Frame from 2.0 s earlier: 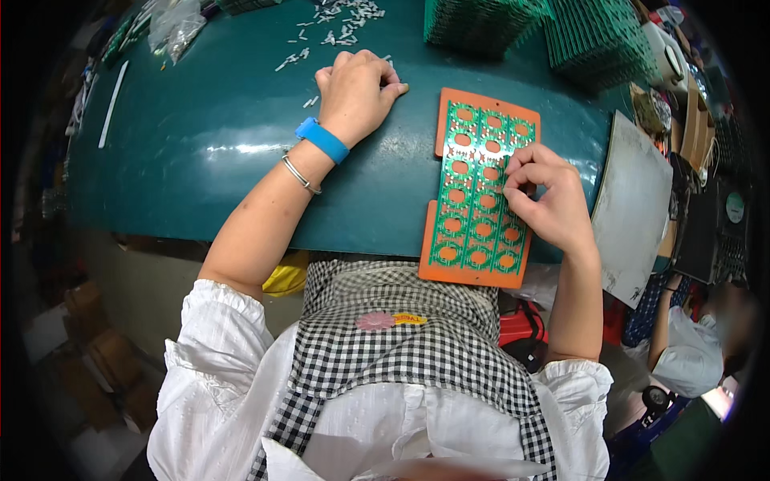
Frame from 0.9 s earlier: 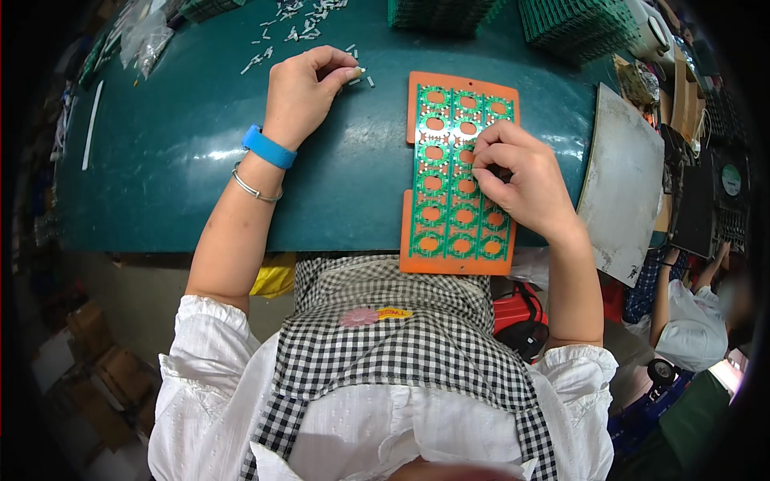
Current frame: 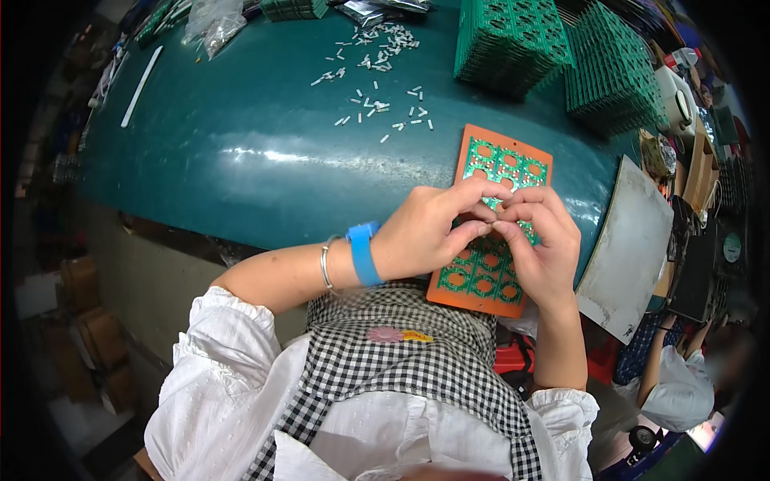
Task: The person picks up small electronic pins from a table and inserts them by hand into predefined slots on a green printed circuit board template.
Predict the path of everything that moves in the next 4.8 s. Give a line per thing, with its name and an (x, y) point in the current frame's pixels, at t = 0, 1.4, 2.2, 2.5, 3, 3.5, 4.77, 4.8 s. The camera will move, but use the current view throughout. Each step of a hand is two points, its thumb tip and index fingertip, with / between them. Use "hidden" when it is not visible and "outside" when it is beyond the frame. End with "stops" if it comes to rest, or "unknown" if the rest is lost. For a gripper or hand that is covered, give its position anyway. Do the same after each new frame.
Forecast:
left hand: (483, 221)/(503, 193) (389, 112)/(393, 109) (425, 146)/(431, 125) (470, 205)/(485, 178) (393, 138)/(394, 131) (394, 136)/(389, 131) (381, 110)/(389, 103) (381, 111)/(389, 104)
right hand: (503, 219)/(511, 214) (509, 253)/(515, 249) (499, 257)/(506, 250) (484, 247)/(491, 235) (524, 261)/(527, 255) (499, 273)/(507, 270) (497, 267)/(502, 264) (498, 268)/(502, 264)

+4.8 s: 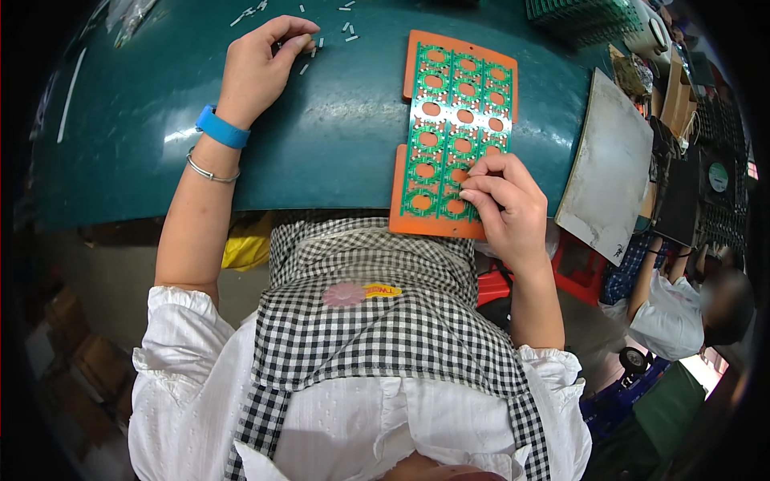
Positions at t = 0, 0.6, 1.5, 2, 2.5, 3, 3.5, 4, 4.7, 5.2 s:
bunch of small white pins: outside outside outside outside outside outside (304, 39) (286, 31) stops
left hand: (307, 35)/(316, 27) (308, 36)/(317, 27) (365, 69)/(380, 49) (455, 107)/(465, 81) (282, 6)/outside outside (321, 61)/(320, 45) (316, 24)/(315, 15) (400, 33)/(415, 29) (416, 56)/(425, 62)
right hand: (467, 190)/(473, 185) (462, 196)/(471, 188) (481, 141)/(491, 104) (467, 123)/(479, 100) (507, 65)/(509, 70) (517, 70)/(518, 72) (493, 69)/(496, 71) (493, 69)/(497, 71) (485, 67)/(486, 56) (438, 63)/(437, 49)

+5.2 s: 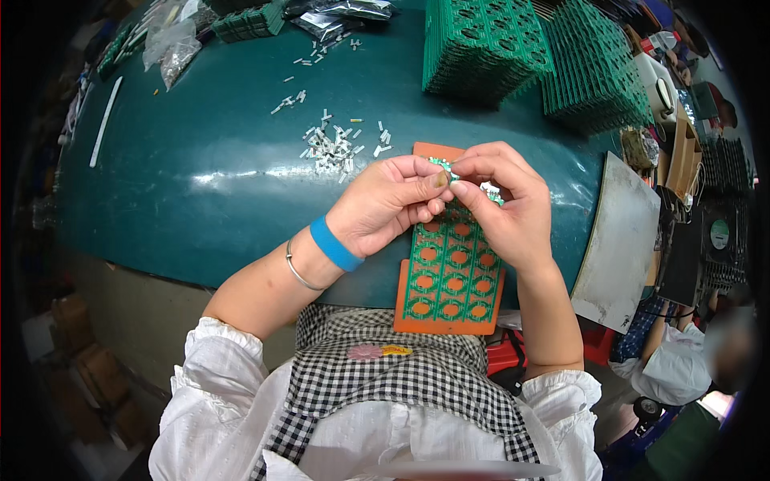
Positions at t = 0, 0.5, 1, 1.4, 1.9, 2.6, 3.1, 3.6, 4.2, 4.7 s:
left hand: (441, 175)/(449, 176) (442, 181)/(456, 173) (356, 107)/(372, 93) (375, 117)/(399, 110) (402, 141)/(419, 142) (439, 181)/(448, 184) (461, 209)/(467, 208) (420, 154)/(434, 161) (423, 161)/(435, 167) (424, 162)/(436, 168)
right hand: (459, 182)/(459, 170) (484, 188)/(493, 186) (510, 193)/(515, 193) (507, 194)/(512, 191) (503, 191)/(509, 188) (468, 196)/(476, 184) (473, 210)/(477, 204) (505, 219)/(511, 216) stops

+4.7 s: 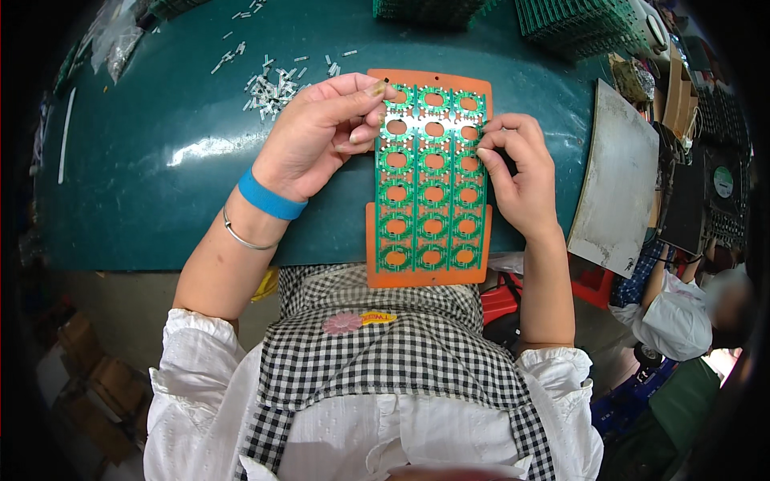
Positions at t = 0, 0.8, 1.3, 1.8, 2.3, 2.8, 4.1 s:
left hand: (379, 89)/(395, 95) (426, 141)/(429, 144) (288, 50)/(301, 28) (328, 56)/(357, 51) (377, 90)/(394, 85) (393, 107)/(406, 98) (403, 115)/(412, 116)
right hand: (485, 150)/(492, 146) (445, 150)/(450, 136) (493, 185)/(500, 182) (488, 183)/(493, 180) (484, 179)/(490, 175) (483, 183)/(487, 177) (488, 211)/(494, 208)

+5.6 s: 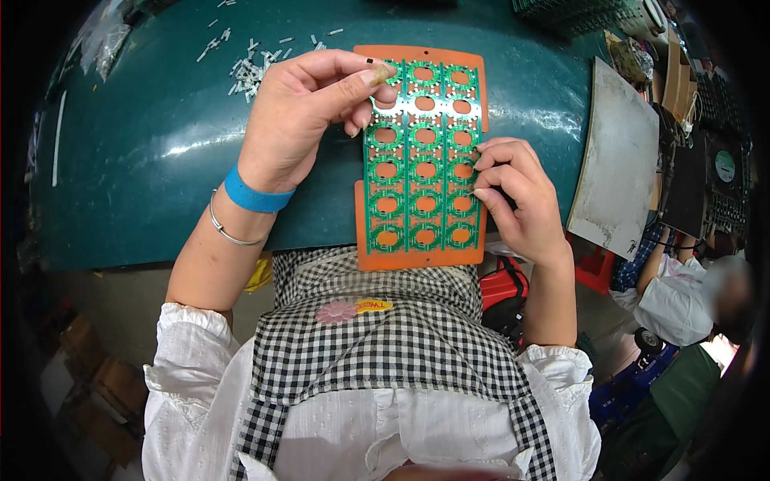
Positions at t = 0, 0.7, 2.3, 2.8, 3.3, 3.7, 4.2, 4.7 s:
green circuit board on orange template: (421, 156) (421, 156) (421, 156) (421, 156) (428, 151) (478, 183) (440, 147) (449, 165)
left hand: (374, 73)/(389, 72) (394, 91)/(407, 90) (327, 37)/(363, 60) (320, 43)/(358, 67) (370, 251)/(375, 277) (377, 211)/(397, 228) (415, 140)/(427, 157) (419, 265)/(414, 292)
right hand: (482, 188)/(490, 184) (476, 195)/(486, 188) (476, 219)/(488, 217) (476, 221)/(482, 210) (480, 54)/(485, 57) (576, 150)/(557, 167) (439, 261)/(432, 253) (441, 246)/(435, 234)

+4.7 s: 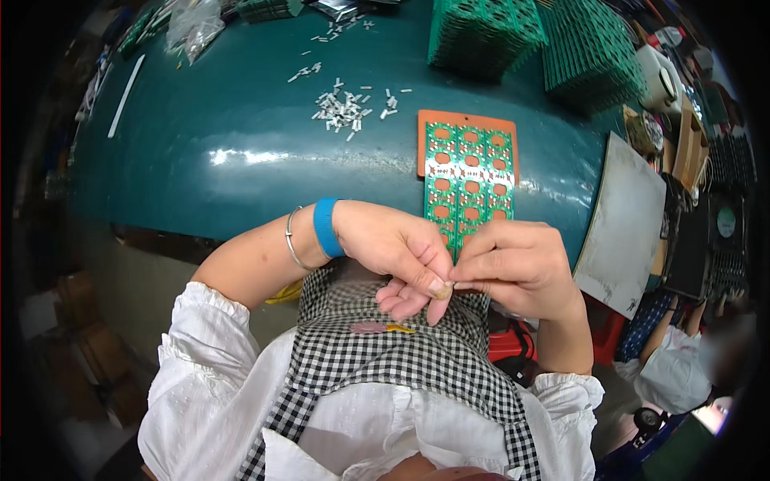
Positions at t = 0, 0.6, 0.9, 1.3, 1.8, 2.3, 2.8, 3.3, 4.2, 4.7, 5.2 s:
left hand: (446, 292)/(436, 317) (411, 89)/(400, 85) (412, 85)/(413, 81) (429, 120)/(432, 116) (432, 130)/(432, 129) (437, 131)/(436, 125) (435, 130)/(437, 127) (453, 145)/(460, 144) (393, 115)/(389, 113) (404, 123)/(405, 123) (429, 138)/(439, 143)
right hand: (466, 280)/(463, 266) (502, 130)/(504, 130) (489, 140)/(493, 139) (490, 143)/(493, 141) (485, 140)/(490, 136) (487, 141)/(490, 135) (480, 142)/(483, 138) (471, 155)/(479, 149) (482, 164)/(489, 162) (481, 157)/(486, 155) (469, 171)/(475, 157)

